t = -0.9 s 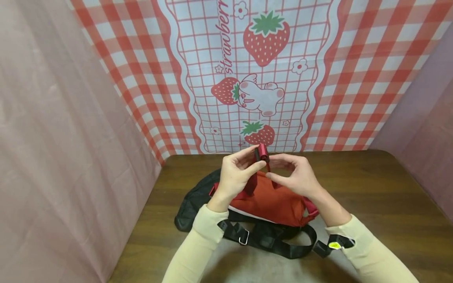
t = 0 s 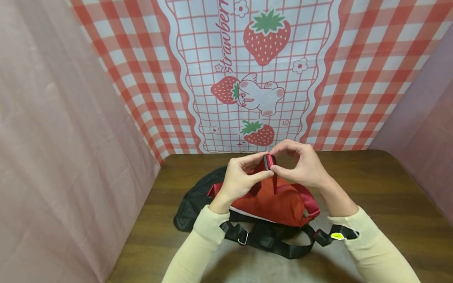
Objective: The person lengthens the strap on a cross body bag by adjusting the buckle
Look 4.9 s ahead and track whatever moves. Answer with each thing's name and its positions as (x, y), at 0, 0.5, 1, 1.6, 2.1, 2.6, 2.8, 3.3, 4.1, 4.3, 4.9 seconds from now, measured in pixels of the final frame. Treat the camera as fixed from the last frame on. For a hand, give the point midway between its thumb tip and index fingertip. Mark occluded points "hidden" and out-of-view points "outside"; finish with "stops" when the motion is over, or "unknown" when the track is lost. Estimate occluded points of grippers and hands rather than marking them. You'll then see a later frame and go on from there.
left hand: (273, 162) (273, 161) (272, 161) (267, 155) (265, 153) (265, 152) (266, 153) (264, 153) (272, 161) stops
right hand: (274, 162) (274, 157) (277, 150) (269, 167) (273, 166) (273, 168) (272, 166) (277, 169) (273, 161) (278, 154) (277, 151)

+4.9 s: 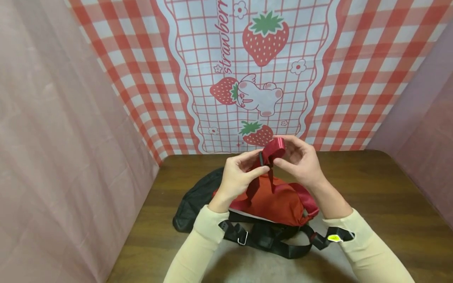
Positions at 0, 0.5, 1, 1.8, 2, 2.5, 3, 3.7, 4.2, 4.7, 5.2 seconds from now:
right hand: (276, 151) (272, 166) (268, 168) (271, 171) (271, 172) (273, 163) (270, 162) (272, 154) (279, 147) (279, 147) (272, 165)

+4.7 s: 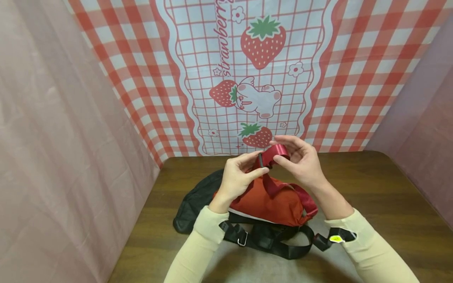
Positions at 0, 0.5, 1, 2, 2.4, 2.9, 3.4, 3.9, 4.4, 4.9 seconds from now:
right hand: (277, 148) (270, 166) (272, 173) (269, 174) (271, 176) (274, 159) (270, 162) (274, 153) (272, 153) (269, 156)

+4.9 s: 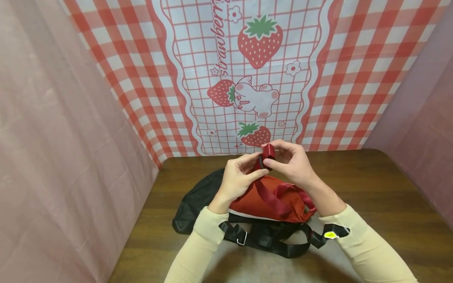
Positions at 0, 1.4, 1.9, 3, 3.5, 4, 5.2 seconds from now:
left hand: (270, 161) (263, 156) (260, 155) (264, 156) (265, 156) (267, 156) (259, 151)
right hand: (267, 155) (263, 167) (262, 172) (263, 156) (268, 149) (268, 148) (262, 156)

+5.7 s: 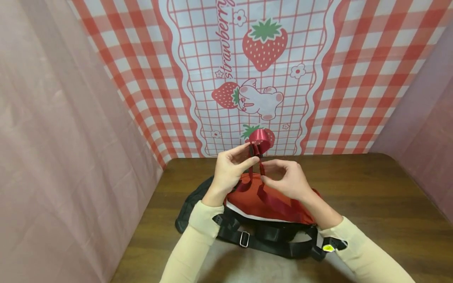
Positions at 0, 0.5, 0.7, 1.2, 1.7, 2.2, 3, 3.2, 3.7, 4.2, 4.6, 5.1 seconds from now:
red crossbody bag with red strap: (266, 200) (267, 198) (266, 199) (267, 199) (269, 199) (273, 200) (253, 192) (243, 190) (257, 175) (301, 193) (292, 189) (287, 190)
left hand: (259, 151) (260, 151) (259, 151) (260, 153) (259, 153) (262, 167) (220, 171) (211, 166) (232, 143) (259, 172) (248, 194) (192, 179)
right hand: (264, 171) (261, 164) (262, 168) (262, 165) (271, 164) (279, 148) (326, 169) (347, 154) unknown

